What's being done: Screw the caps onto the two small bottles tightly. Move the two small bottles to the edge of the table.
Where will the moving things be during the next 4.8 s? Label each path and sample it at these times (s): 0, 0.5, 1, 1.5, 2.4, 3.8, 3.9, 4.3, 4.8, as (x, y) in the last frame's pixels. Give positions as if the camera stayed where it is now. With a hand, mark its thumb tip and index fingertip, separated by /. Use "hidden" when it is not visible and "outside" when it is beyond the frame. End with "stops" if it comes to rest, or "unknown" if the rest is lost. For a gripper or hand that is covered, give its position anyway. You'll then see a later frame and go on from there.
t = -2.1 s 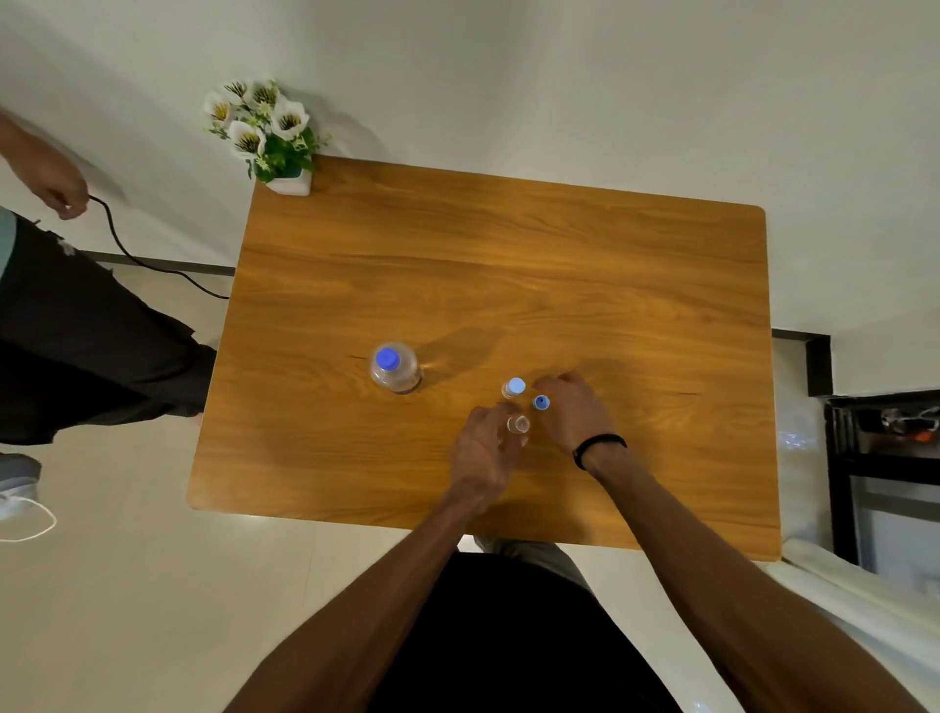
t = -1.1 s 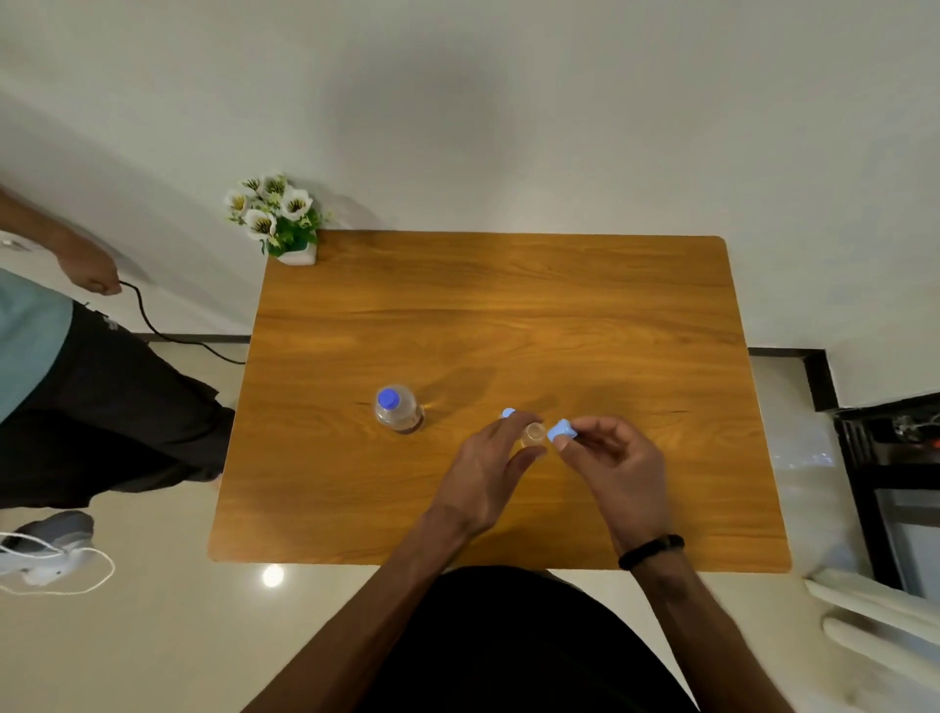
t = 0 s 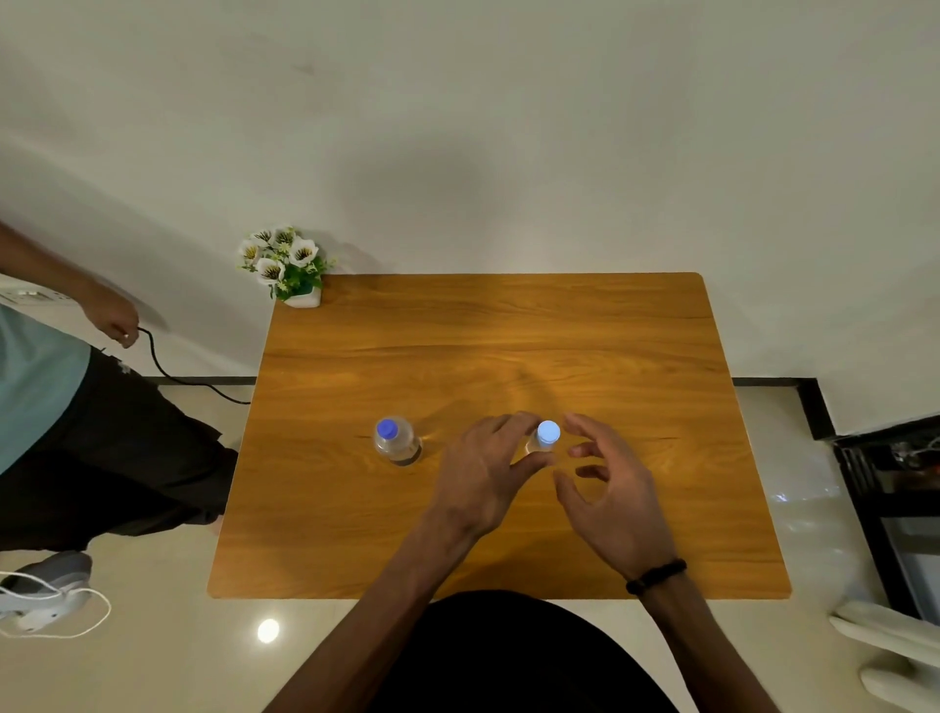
small clear bottle: (539, 442) (559, 453) (554, 447) (545, 452) (533, 455) (529, 462) (527, 460) stops
light blue bottle cap: (548, 432) (564, 437) (555, 432) (547, 437) (535, 441) (536, 458) (532, 454) (528, 450) (525, 451)
left hand: (559, 452)/(540, 423) (577, 471)/(558, 424) (561, 445)/(559, 422) (556, 453)/(566, 411) (556, 460)/(541, 401) (518, 486)/(507, 464) (519, 490)/(509, 468) (521, 486)/(509, 467) (481, 491)/(472, 480)
right hand: (553, 475)/(566, 418) (543, 468)/(552, 446) (540, 463)/(549, 441) (538, 471)/(547, 450) (526, 474)/(531, 450) (527, 473)/(525, 469) (528, 471)/(528, 468) (525, 463)/(522, 452) (544, 499)/(555, 488)

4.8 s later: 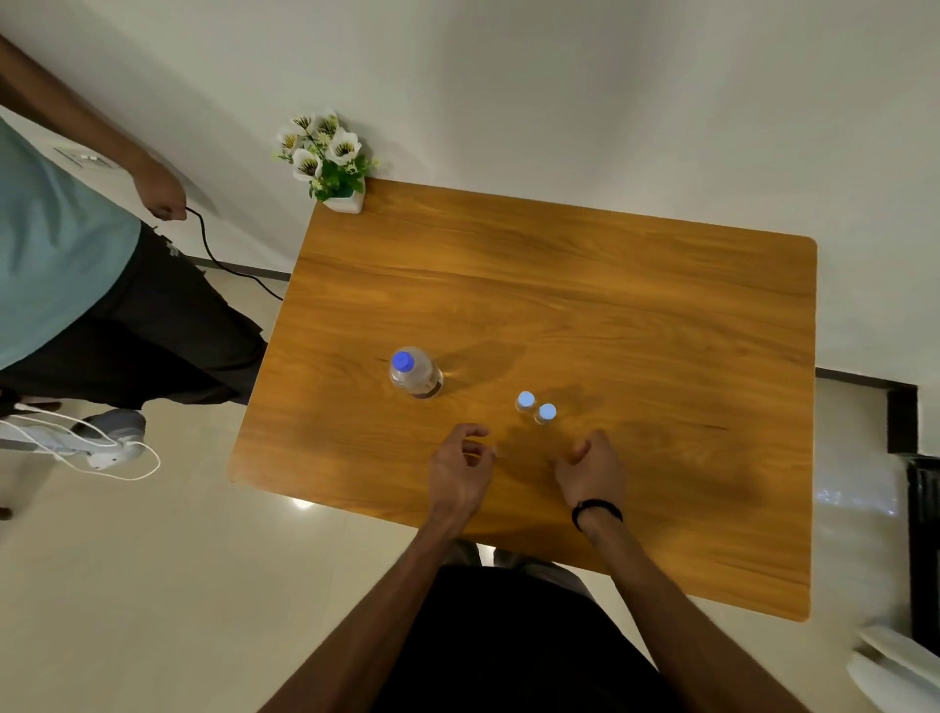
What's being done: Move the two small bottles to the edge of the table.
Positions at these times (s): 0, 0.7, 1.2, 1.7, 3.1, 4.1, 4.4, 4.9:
small clear bottle: (545, 416) (545, 416) (545, 416) (545, 416) (545, 416) (675, 342) (762, 277) (779, 238)
light blue bottle cap: (548, 412) (548, 412) (548, 412) (548, 412) (548, 412) (697, 335) (784, 267) (797, 227)
small clear bottle with light blue cap: (526, 403) (526, 403) (526, 403) (526, 403) (526, 403) (638, 324) (721, 252) (745, 229)
large clear bottle with dark blue cap: (414, 372) (414, 370) (415, 229) (413, 183) stops
left hand: (492, 444)/(485, 430) (383, 395)/(384, 371) (375, 254)/(385, 227) (382, 205)/(386, 172) (508, 421)/(518, 384) (652, 324)/(643, 304) (740, 250)/(731, 234) (764, 226)/(755, 210)
right hand: (558, 464)/(572, 456) (390, 386)/(414, 347) (383, 234)/(418, 216) (387, 186)/(415, 170) (530, 428)/(558, 394) (665, 341)/(693, 335) (752, 273)/(777, 271) (776, 236)/(788, 238)

